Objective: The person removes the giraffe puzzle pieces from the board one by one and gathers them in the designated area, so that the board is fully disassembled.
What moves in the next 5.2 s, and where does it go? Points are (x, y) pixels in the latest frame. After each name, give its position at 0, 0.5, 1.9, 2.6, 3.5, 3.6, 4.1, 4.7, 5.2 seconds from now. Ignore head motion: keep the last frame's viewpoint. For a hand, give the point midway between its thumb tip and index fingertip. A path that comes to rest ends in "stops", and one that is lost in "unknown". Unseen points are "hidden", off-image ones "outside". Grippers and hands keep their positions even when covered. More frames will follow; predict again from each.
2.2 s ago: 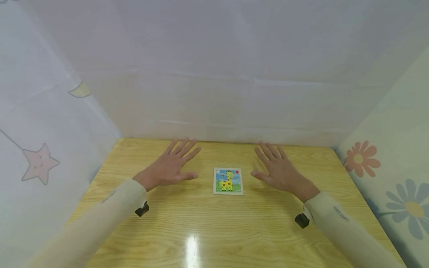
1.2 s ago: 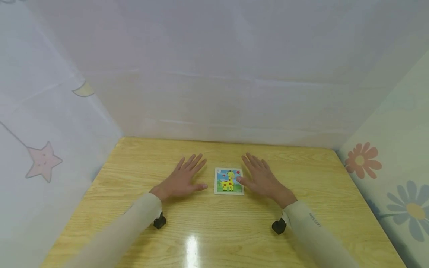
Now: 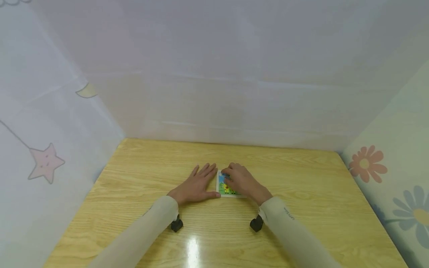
blue sky corner puzzle piece: (223, 176) (222, 176) (222, 175) (236, 173) (251, 174) stops
right hand: (217, 177) (216, 177) (215, 176) (230, 172) (246, 171) (246, 171) (244, 169) (232, 175) (223, 177)

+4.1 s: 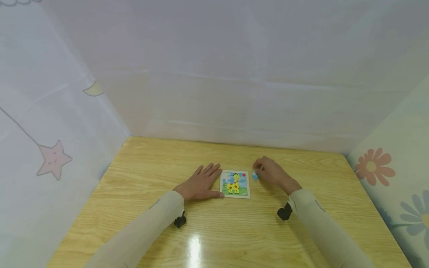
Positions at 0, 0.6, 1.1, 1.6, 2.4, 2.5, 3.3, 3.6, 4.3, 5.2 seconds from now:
giraffe head puzzle piece: (235, 176) (235, 176) (235, 176) (234, 175) (235, 175) (235, 175) (235, 175) (238, 174) (256, 173) (266, 176)
right hand: (248, 170) (236, 175) (227, 177) (225, 177) (226, 176) (226, 176) (229, 175) (233, 173) (252, 172) (262, 174)

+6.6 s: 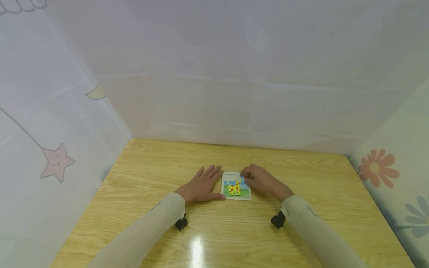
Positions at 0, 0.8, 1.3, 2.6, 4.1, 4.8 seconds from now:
blue corner puzzle piece with red sun: (243, 178) (243, 178) (243, 177) (250, 177) (275, 179) (281, 182)
right hand: (237, 179) (235, 180) (236, 178) (244, 174) (270, 176) (275, 177)

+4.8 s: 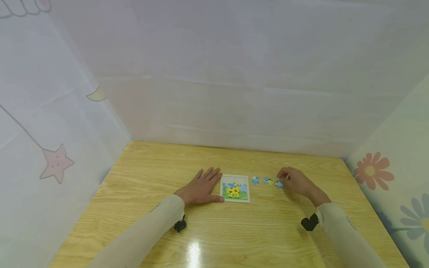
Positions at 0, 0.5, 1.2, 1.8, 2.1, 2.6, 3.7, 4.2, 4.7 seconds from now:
right hand: (273, 179) (272, 177) (251, 178) (233, 181) (226, 183) (221, 187) (221, 188) (220, 188) (227, 183)

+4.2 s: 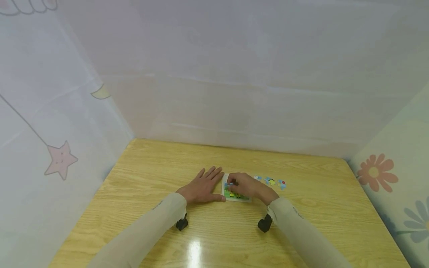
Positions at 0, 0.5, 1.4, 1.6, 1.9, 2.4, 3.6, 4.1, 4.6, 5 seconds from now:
blue-green puzzle piece with giraffe tail: (229, 186) (234, 184) (247, 184) (250, 184) (253, 186) (257, 188) stops
right hand: (222, 188) (229, 183) (243, 183) (247, 184) (250, 185) (253, 187) (253, 185) (241, 184) (231, 185) (229, 185)

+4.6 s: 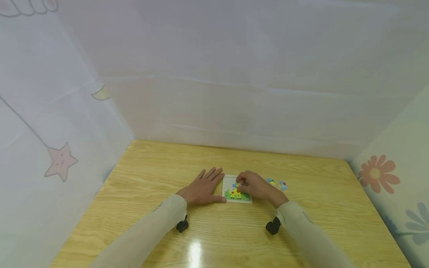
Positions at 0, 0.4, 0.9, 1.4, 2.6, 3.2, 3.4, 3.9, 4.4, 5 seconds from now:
yellow giraffe body puzzle piece: (237, 189) (237, 188) (237, 187) (237, 186) (248, 187) (263, 193) (266, 194) (272, 196) stops
right hand: (231, 186) (229, 186) (229, 186) (229, 184) (241, 181) (256, 187) (260, 187) (265, 189) stops

